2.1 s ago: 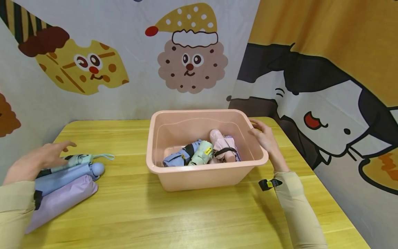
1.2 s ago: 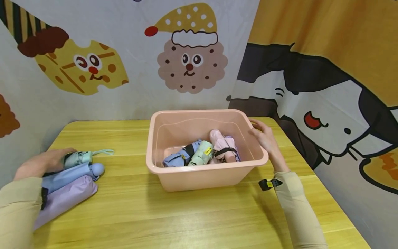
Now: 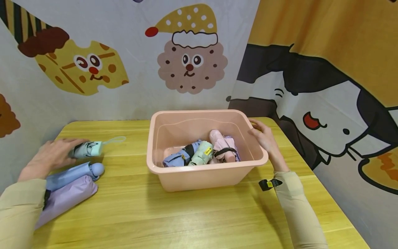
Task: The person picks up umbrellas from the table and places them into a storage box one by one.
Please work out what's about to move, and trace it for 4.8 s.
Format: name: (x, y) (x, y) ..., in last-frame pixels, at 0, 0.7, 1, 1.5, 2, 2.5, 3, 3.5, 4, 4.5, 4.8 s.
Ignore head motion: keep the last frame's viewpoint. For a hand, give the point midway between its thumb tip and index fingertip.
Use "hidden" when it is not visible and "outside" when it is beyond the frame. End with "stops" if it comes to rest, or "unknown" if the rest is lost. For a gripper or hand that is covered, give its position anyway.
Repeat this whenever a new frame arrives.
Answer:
mint green folded umbrella: (70, 152) (72, 141) (77, 136) (91, 124) (109, 118) (126, 114) (140, 114) (154, 115) (166, 118) (179, 117) (189, 117)
left hand: (82, 151) (83, 144) (86, 139) (101, 130) (118, 123) (134, 119) (150, 119) (162, 119) (172, 122) (184, 122) (193, 121)

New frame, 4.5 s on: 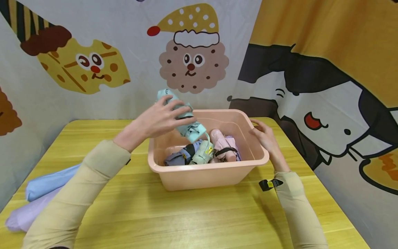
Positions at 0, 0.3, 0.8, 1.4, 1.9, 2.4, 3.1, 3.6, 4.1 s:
mint green folded umbrella: (181, 116) (190, 116) (202, 117) (207, 123) (217, 124) (223, 130) (225, 137) (228, 142) (189, 146)
left hand: (185, 121) (194, 120) (207, 123) (212, 129) (223, 131) (227, 143) (228, 144) (228, 142) (227, 133)

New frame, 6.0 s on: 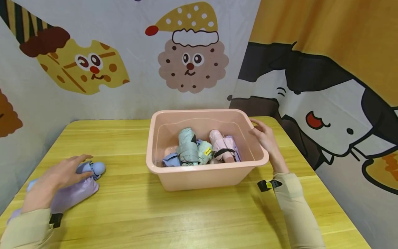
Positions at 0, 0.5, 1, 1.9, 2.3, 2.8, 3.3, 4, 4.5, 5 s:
light blue folded umbrella: (64, 178) (64, 178) (64, 179) (64, 179) (67, 178) (76, 169) (89, 162) (99, 160) (108, 158) (115, 157)
left hand: (92, 166) (97, 168) (99, 169) (98, 172) (100, 171) (105, 167) (113, 162) (118, 159) (119, 155) (121, 156)

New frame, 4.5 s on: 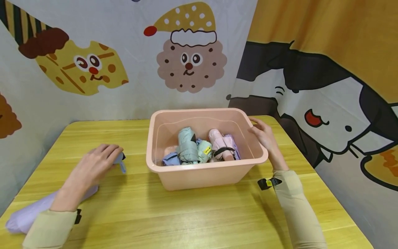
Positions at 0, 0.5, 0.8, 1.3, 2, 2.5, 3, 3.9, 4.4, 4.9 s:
light blue folded umbrella: (108, 158) (115, 156) (116, 152) (113, 135) (140, 118) (172, 121) (182, 134) (189, 141) (190, 146) (192, 152)
left hand: (119, 155) (121, 155) (118, 153) (112, 142) (138, 129) (171, 129) (189, 135) (184, 146) (177, 149) (140, 150)

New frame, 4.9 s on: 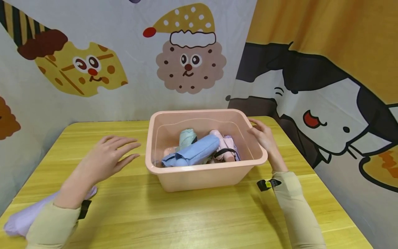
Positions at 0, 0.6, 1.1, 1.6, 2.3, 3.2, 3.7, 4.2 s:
lavender folded umbrella: (48, 207) (48, 207) hidden hidden (61, 200) (75, 186) (88, 173) hidden
left hand: (139, 152) (93, 177) unknown

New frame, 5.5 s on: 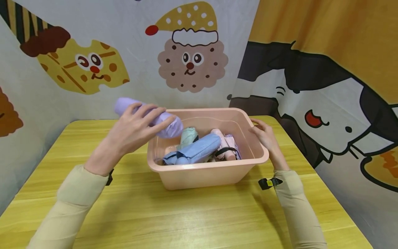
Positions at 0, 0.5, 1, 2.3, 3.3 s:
lavender folded umbrella: (149, 118) (166, 116) (181, 116) (212, 123) (217, 136)
left hand: (166, 123) (183, 125) (196, 127) (226, 135) (225, 146)

